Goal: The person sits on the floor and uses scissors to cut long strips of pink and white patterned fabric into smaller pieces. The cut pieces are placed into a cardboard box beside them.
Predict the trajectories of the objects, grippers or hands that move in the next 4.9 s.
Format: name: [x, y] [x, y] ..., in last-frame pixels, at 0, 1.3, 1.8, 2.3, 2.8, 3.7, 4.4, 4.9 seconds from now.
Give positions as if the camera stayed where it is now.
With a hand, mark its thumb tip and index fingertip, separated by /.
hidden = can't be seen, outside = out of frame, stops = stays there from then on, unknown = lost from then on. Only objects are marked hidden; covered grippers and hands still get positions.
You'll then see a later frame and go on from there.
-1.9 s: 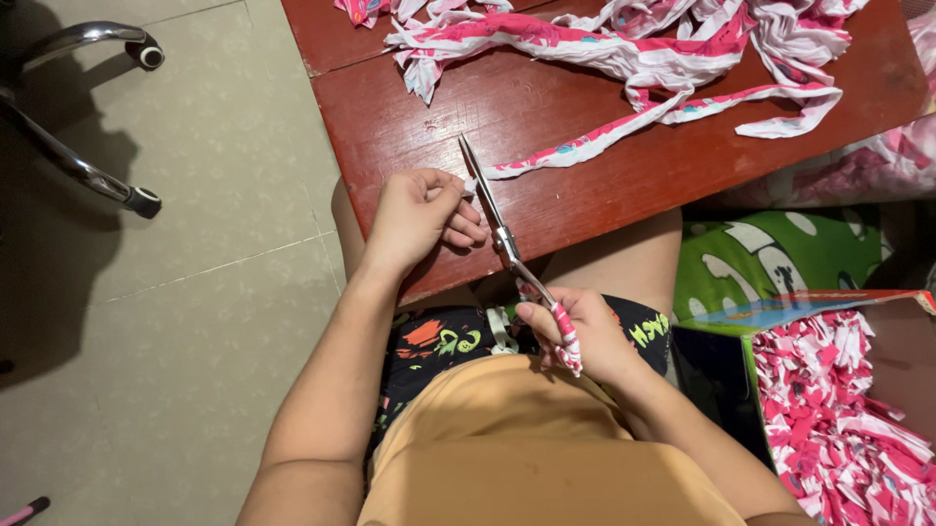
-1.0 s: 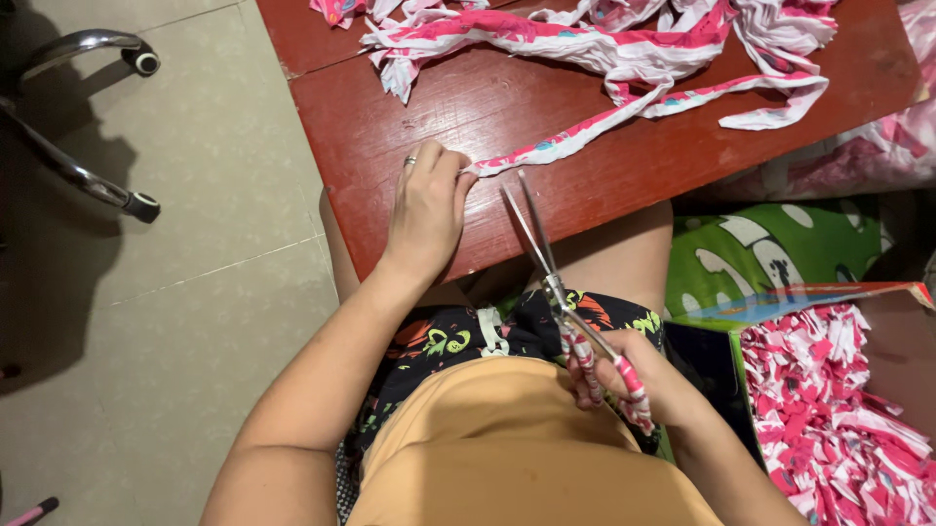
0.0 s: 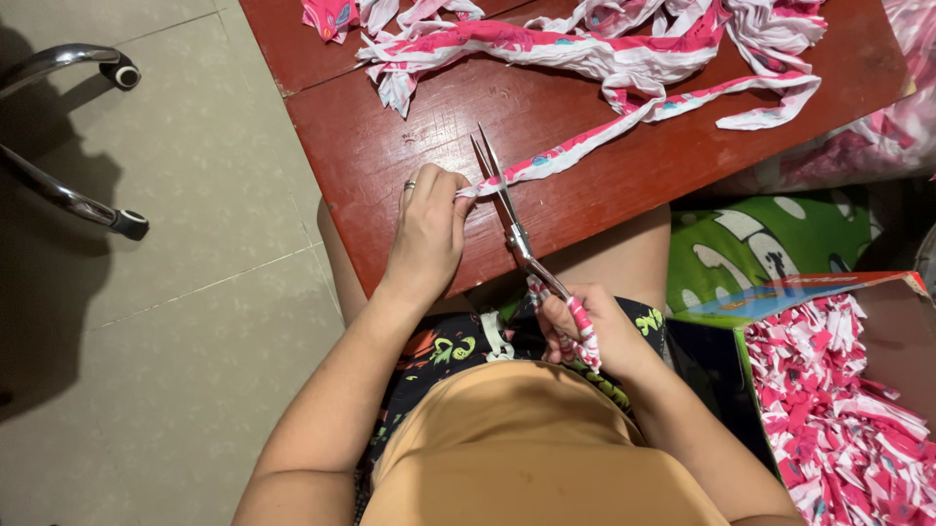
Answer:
scissors with fabric-wrapped handles: [521, 243] [562, 295] [569, 294] [551, 284] [537, 261] [534, 256] [591, 283] [569, 289]
left hand: [466, 198]/[464, 187] [496, 181]/[482, 163] [508, 177]/[495, 172] [487, 200]/[474, 190] [486, 212]/[471, 193] [477, 208]/[471, 183] [513, 197]/[495, 187] [503, 197]/[493, 195]
right hand: [548, 297]/[549, 331] [600, 366]/[580, 378] [607, 365]/[586, 380] [597, 360]/[572, 362] [571, 326]/[557, 339] [562, 326]/[564, 338] [627, 363]/[604, 364] [608, 371]/[595, 373]

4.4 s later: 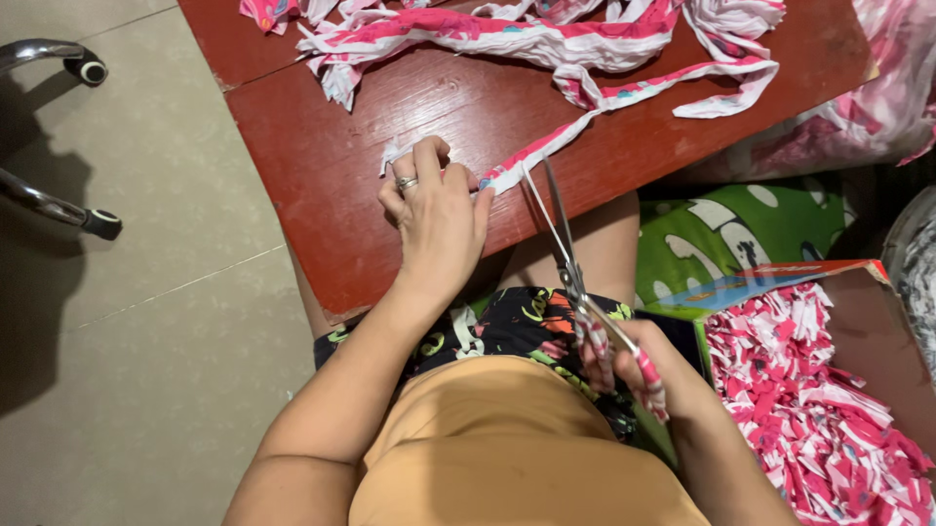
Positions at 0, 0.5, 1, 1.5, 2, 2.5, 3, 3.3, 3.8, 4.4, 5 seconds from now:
scissors with fabric-wrapped handles: [573, 279] [552, 285] [532, 245] [530, 245] [572, 270] [559, 284] [537, 245] [536, 241] [539, 241] [581, 268] [555, 281]
narrow pink and white fabric strip: [643, 89] [640, 89] [634, 87] [634, 87] [637, 88] [630, 92] [628, 89] [629, 89] [642, 86] [636, 91] [625, 94]
left hand: [493, 194]/[473, 184] [482, 193]/[472, 193] [475, 200]/[457, 187] [466, 198]/[451, 190] [498, 182]/[481, 168] [482, 186]/[475, 184] [485, 207]/[473, 194] [484, 207]/[472, 193] [457, 196]/[444, 188] [484, 174]/[488, 172] [474, 192]/[470, 196]
right hand: [609, 360]/[589, 360] [591, 367]/[579, 369] [577, 313]/[558, 331] [559, 312]/[559, 328] [635, 349]/[587, 350] [601, 367]/[582, 365] [572, 311]/[555, 323] [579, 305]/[565, 315] [566, 311]/[568, 320] [642, 343]/[588, 346] [608, 351]/[583, 356]

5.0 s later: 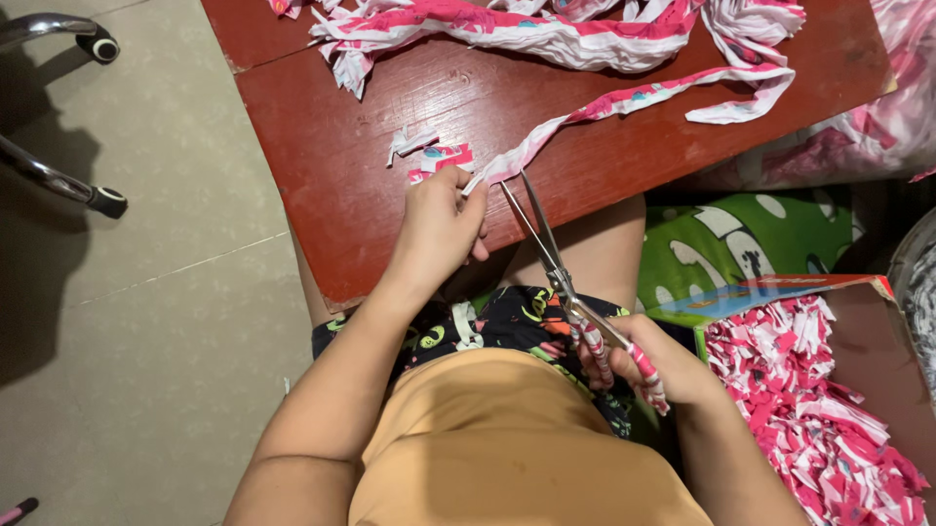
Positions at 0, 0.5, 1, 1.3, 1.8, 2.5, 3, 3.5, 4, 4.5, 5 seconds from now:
scissors with fabric-wrapped handles: [562, 282] [543, 266] [532, 249] [531, 249] [576, 270] [567, 268] [557, 240] [554, 237] [596, 262] [578, 262] [566, 223]
narrow pink and white fabric strip: [643, 95] [647, 90] [649, 91] [653, 92] [679, 87] [684, 91] [686, 95] [685, 96] [706, 97] stops
left hand: [485, 189]/[480, 192] [482, 204]/[495, 223] [483, 206]/[496, 223] [483, 208]/[499, 221] [495, 180]/[484, 153] [506, 193]/[498, 195] [496, 192]/[485, 179] [495, 189]/[480, 179] [529, 179]/[513, 162] [517, 180]/[510, 175] [519, 192]/[511, 185]
right hand: [612, 355]/[586, 359] [598, 336]/[560, 345] [567, 321]/[555, 328] [559, 320]/[550, 326] [635, 352]/[584, 350] [598, 348]/[587, 352] [595, 316]/[575, 323] [582, 305]/[564, 307] [656, 348]/[597, 343] [608, 340]/[594, 344] [590, 289]/[591, 311]

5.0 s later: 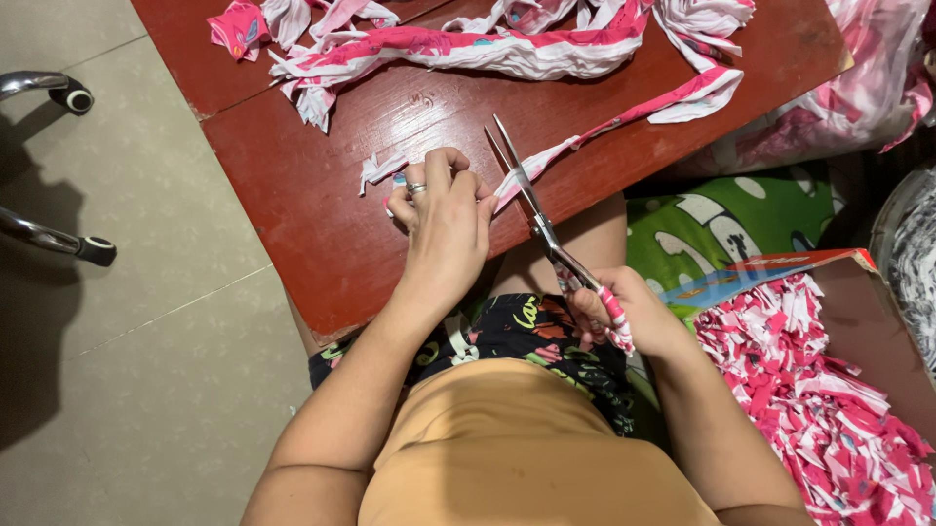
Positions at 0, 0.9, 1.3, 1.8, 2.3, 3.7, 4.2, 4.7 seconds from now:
scissors with fabric-wrapped handles: [544, 229] [606, 273] [560, 276] [546, 240] [565, 247] [561, 232] [598, 248] [584, 260]
narrow pink and white fabric strip: [657, 101] [672, 97] [644, 109] [639, 108] [660, 98] [636, 106] stops
left hand: [492, 205]/[484, 199] [528, 172]/[521, 158] [502, 181]/[494, 165] [496, 197]/[476, 177] [471, 176]/[464, 163] [508, 200]/[495, 198] [543, 186]/[518, 154] [525, 186]/[517, 168]
right hand: [574, 292]/[579, 314] [662, 350]/[610, 354] [616, 353]/[580, 357] [586, 306]/[572, 323] [622, 318]/[575, 322] [590, 296]/[592, 310] [656, 331]/[611, 337] [617, 330]/[603, 340]

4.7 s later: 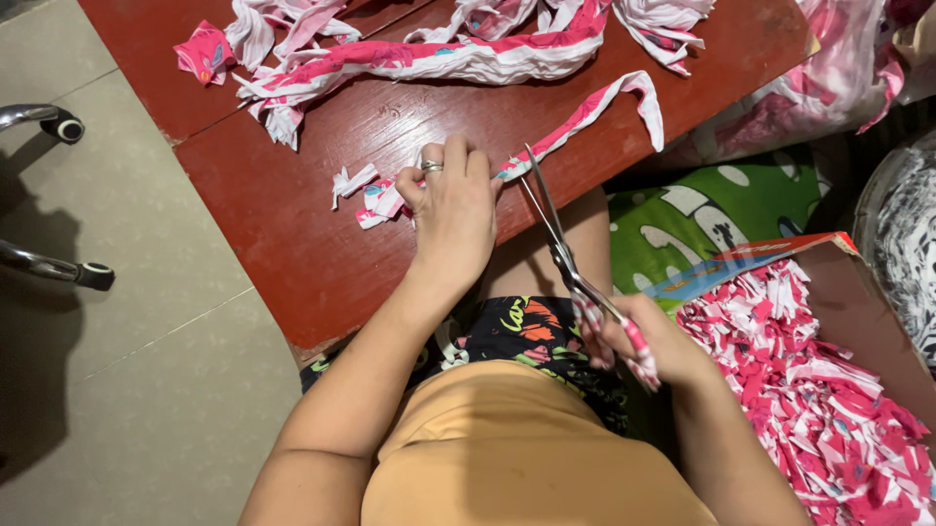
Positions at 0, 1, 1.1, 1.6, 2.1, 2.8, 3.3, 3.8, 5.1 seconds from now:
scissors with fabric-wrapped handles: [563, 259] [558, 230] [574, 234] [582, 269] [547, 230] [579, 238] [590, 271] [556, 227] [591, 256]
narrow pink and white fabric strip: [603, 99] [621, 92] [621, 92] [603, 97] [587, 113] [603, 108] [590, 115] [581, 128] [584, 121]
left hand: [496, 189]/[486, 171] [464, 179]/[453, 163] [485, 181]/[471, 147] [509, 176]/[496, 161] [494, 195]/[491, 181] [499, 184]/[481, 157] [510, 181]/[500, 164] [496, 191]/[496, 170] [514, 161]/[500, 141]
right hand: [597, 328]/[588, 338] [587, 304]/[580, 309] [627, 312]/[584, 318] [638, 344]/[603, 348] [582, 292]/[574, 309] [636, 322]/[588, 320] [637, 344]/[617, 352] [587, 293]/[586, 308] [647, 339]/[603, 341]

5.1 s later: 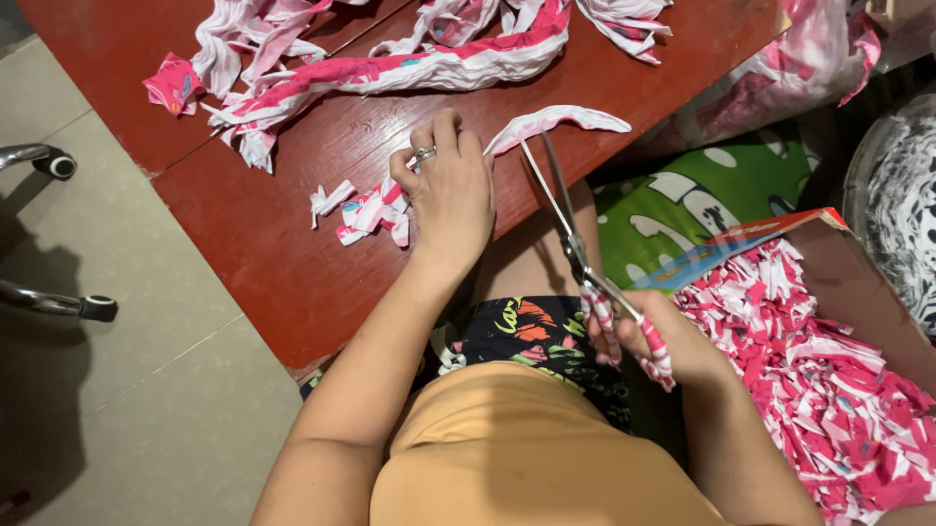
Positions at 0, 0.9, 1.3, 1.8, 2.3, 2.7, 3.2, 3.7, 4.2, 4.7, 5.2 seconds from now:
scissors with fabric-wrapped handles: [575, 251] [538, 218] [539, 218] [572, 241] [554, 241] [537, 214] [541, 224] [569, 269] [540, 221] [544, 222] [583, 270]
narrow pink and white fabric strip: [556, 115] [547, 136] [544, 133] [554, 133] [547, 144] [539, 148] [551, 144] [551, 144] [534, 161] [531, 153] [535, 149]
left hand: [491, 160]/[474, 141] [484, 187]/[475, 179] [481, 185]/[469, 181] [502, 170]/[477, 148] [489, 176]/[479, 159] [482, 184]/[473, 171] [436, 177]/[433, 162] [487, 159]/[484, 143] [482, 187]/[473, 164] [478, 180]/[467, 159] [504, 172]/[500, 158]
right hand: [633, 333]/[594, 335] [574, 278]/[571, 290] [567, 283]/[581, 296] [627, 317]/[591, 327] [585, 304]/[576, 318] [566, 275]/[567, 297] [567, 295]/[562, 303] [605, 344]/[589, 352] [566, 283]/[561, 308] [565, 281]/[571, 304] [623, 342]/[599, 360]

